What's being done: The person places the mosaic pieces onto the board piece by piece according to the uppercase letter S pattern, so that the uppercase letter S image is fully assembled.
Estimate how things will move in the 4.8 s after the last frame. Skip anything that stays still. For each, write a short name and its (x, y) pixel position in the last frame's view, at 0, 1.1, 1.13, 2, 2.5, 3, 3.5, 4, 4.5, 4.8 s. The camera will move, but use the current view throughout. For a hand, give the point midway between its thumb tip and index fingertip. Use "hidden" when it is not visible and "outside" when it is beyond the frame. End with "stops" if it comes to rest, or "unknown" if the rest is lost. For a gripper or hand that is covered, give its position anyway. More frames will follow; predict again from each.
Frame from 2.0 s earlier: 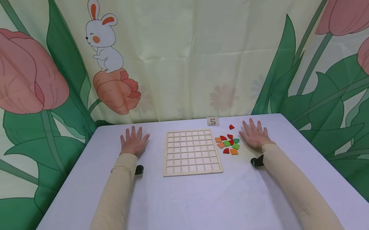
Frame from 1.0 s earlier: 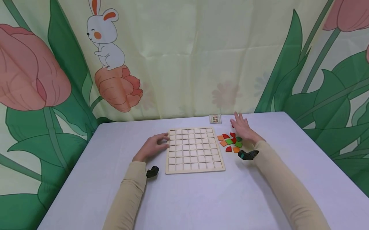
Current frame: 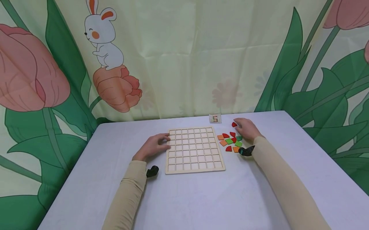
red quarter-circle tile: (234, 125) (233, 127) (233, 127) (231, 127) (220, 128) (204, 133) (197, 134) stops
right hand: (236, 124) (233, 128) (233, 128) (232, 128) (220, 130) (205, 134) (199, 135) stops

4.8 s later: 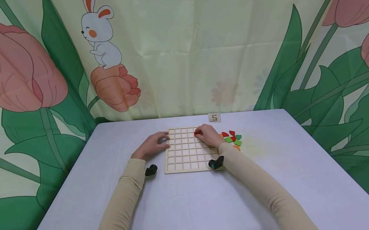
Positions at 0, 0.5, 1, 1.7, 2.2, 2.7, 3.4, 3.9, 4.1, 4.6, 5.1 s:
orange square tile: (220, 136) (220, 136) (220, 136) (220, 136) (220, 136) (219, 136) (220, 131) (220, 132) (220, 132) (220, 132) (215, 130)
right hand: (197, 135) (197, 134) (200, 132) (232, 130) (232, 132) (221, 136) (222, 131) (221, 131) (222, 131) (221, 132) (216, 130)

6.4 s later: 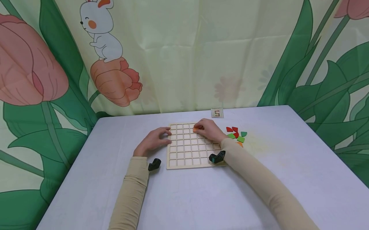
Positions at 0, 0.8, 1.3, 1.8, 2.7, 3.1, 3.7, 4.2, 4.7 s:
right hand: (196, 129) (194, 130) (194, 130) (194, 130) (235, 127) (237, 129) (236, 125) stops

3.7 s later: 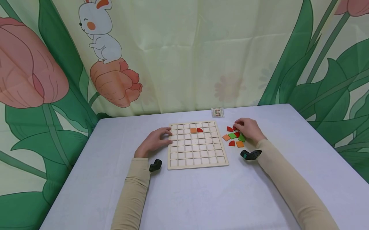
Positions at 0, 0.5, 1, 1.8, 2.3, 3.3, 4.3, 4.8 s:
red quarter-circle tile: (235, 128) (234, 126) (235, 124) (233, 126) (231, 127) (214, 124) (187, 131) (187, 131)
right hand: (236, 125) (235, 127) (235, 125) (234, 126) (233, 127) (216, 124) (189, 131) (188, 131)

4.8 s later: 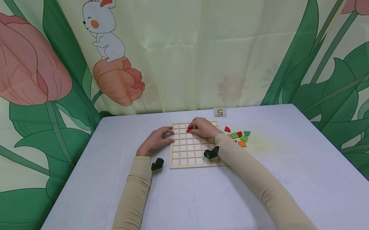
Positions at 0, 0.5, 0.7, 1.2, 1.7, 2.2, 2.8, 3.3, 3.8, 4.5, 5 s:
light green square tile: (244, 138) (244, 138) (244, 138) (244, 138) (244, 138) (244, 138) (247, 138) (250, 137) (246, 131) (213, 132) (194, 134)
right hand: (190, 130) (192, 129) (197, 125) (234, 123) (248, 131) (248, 137) (251, 139) (252, 139) (248, 132) (214, 132) (194, 135)

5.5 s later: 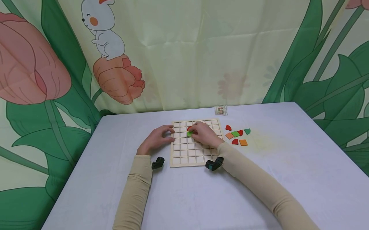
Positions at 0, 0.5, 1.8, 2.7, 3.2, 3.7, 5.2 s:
right hand: (192, 134) (191, 133) (197, 130) (243, 130) (252, 133) (250, 132) (248, 132)

